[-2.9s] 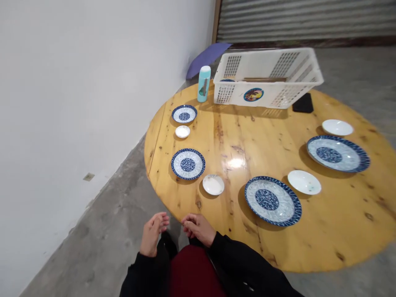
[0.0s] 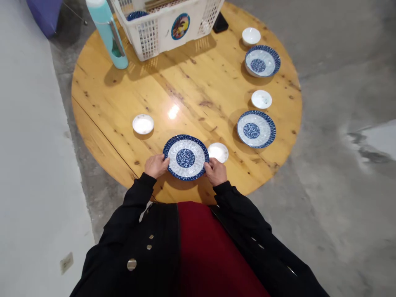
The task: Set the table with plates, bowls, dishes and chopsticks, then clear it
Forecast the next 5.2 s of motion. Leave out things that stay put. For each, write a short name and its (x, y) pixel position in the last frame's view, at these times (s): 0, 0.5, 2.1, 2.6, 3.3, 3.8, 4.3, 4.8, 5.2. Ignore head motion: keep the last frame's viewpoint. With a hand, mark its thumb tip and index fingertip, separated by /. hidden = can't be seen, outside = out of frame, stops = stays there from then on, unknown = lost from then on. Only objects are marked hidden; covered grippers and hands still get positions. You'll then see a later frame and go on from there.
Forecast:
blue and white patterned plate: (186, 158) (183, 156) (207, 188) (285, 218) (299, 181) (274, 134) (254, 126) (250, 128) (248, 128)
left hand: (168, 159)/(166, 167) (168, 156)/(162, 163) (199, 181)/(198, 179) (284, 219)/(276, 213) (299, 179)/(292, 178) (269, 133)/(264, 141) (251, 129)/(240, 133) (250, 131)/(236, 133) (249, 127)/(235, 132)
right hand: (205, 162)/(203, 163) (202, 161)/(204, 153) (226, 199)/(224, 200) (324, 240)/(312, 236) (340, 190)/(326, 186) (305, 129)/(298, 131) (277, 119)/(270, 111) (272, 120)/(267, 110) (267, 118)/(262, 116)

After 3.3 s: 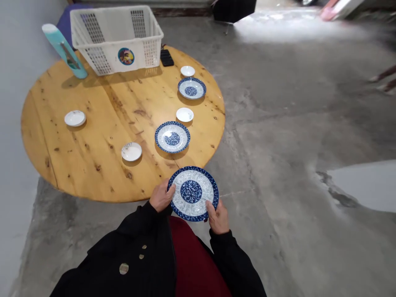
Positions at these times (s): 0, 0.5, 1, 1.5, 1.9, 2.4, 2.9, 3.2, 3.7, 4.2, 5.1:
blue and white patterned plate: (192, 193) (182, 144) (174, 138) (173, 139) (171, 138) (171, 138) (184, 148) (213, 141) (271, 132) (263, 110) (212, 78)
left hand: (175, 185)/(177, 186) (165, 143)/(164, 150) (160, 140)/(155, 143) (160, 141)/(152, 143) (160, 138)/(153, 142) (161, 136)/(159, 139) (172, 143)/(170, 146) (202, 134)/(198, 137) (257, 129)/(252, 133) (249, 108)/(246, 114) (203, 84)/(205, 88)
right hand: (209, 201)/(207, 198) (196, 144)/(196, 147) (186, 136)/(187, 130) (185, 136)/(187, 129) (181, 134)/(183, 133) (182, 132)/(185, 132) (198, 144)/(197, 143) (226, 136)/(223, 137) (284, 125)/(279, 129) (271, 104)/(268, 109) (218, 70)/(216, 74)

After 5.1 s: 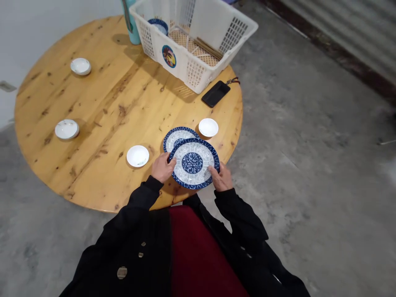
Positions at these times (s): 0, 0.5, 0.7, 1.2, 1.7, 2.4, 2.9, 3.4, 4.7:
blue and white patterned plate: (194, 163) (185, 147) (183, 147) (182, 150) (179, 151) (181, 149) (176, 156) (183, 174) (298, 171)
left hand: (174, 158)/(173, 163) (168, 145)/(166, 144) (166, 145)/(164, 144) (166, 147)/(162, 145) (164, 146)/(159, 142) (169, 143)/(167, 144) (166, 147)/(164, 147) (174, 167)/(172, 161) (305, 160)/(291, 160)
right hand: (210, 166)/(209, 166) (201, 144)/(201, 144) (198, 143)/(197, 141) (197, 143)/(196, 135) (196, 143)/(195, 134) (193, 143)/(193, 142) (192, 148)/(193, 148) (203, 170)/(202, 168) (337, 168)/(318, 168)

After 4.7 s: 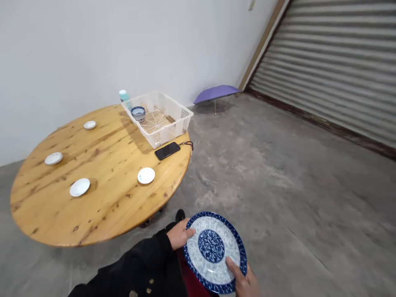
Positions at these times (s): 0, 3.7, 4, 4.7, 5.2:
blue and white patterned plate: (213, 250) (162, 133) stops
left hand: (199, 232)/(197, 229) (173, 151)/(174, 154) (175, 156)/(177, 156) outside outside

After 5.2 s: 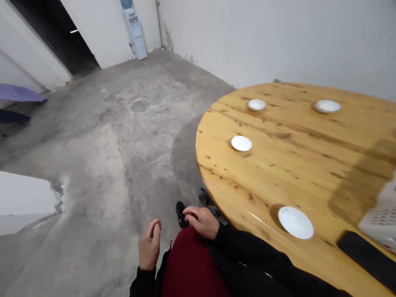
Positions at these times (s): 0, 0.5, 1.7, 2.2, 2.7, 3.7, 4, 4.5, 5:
small white dish: (327, 106) (327, 106) (327, 106) (327, 106) (327, 106) (327, 106) (327, 106) (342, 103) (262, 99)
left hand: (158, 226)/(160, 223) (138, 184)/(141, 186) unknown
right hand: (188, 219)/(182, 218) (160, 173)/(157, 174) (175, 95)/(174, 96) (188, 82)/(188, 83) (200, 76)/(200, 76) (239, 77)/(235, 85) (249, 72)/(243, 81) (256, 73)/(251, 80) (266, 82)/(261, 91)

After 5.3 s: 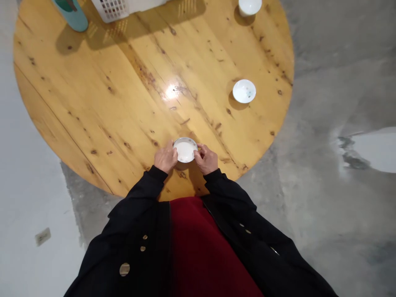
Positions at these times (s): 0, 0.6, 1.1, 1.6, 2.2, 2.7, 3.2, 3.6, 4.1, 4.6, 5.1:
small white dish: (185, 150) (180, 148) (185, 175) (194, 185) (267, 210) (278, 180) (263, 125) (246, 93) (232, 92) (231, 95) (240, 107)
left hand: (175, 150)/(173, 146) (174, 144)/(172, 145) (179, 174)/(179, 177) (188, 187)/(188, 191) (274, 215)/(274, 221) (284, 180)/(283, 185) (269, 120)/(265, 124) (250, 90)/(246, 92) (237, 86)/(232, 88) (235, 86)/(228, 87) (247, 98)/(243, 104)
right hand: (195, 151)/(195, 147) (190, 148)/(189, 147) (196, 176)/(194, 176) (209, 192)/(207, 190) (293, 221)/(283, 215) (302, 185)/(290, 182) (284, 120)/(277, 121) (268, 84)/(261, 87) (252, 79)/(244, 78) (248, 80)/(243, 78) (256, 96)/(256, 97)

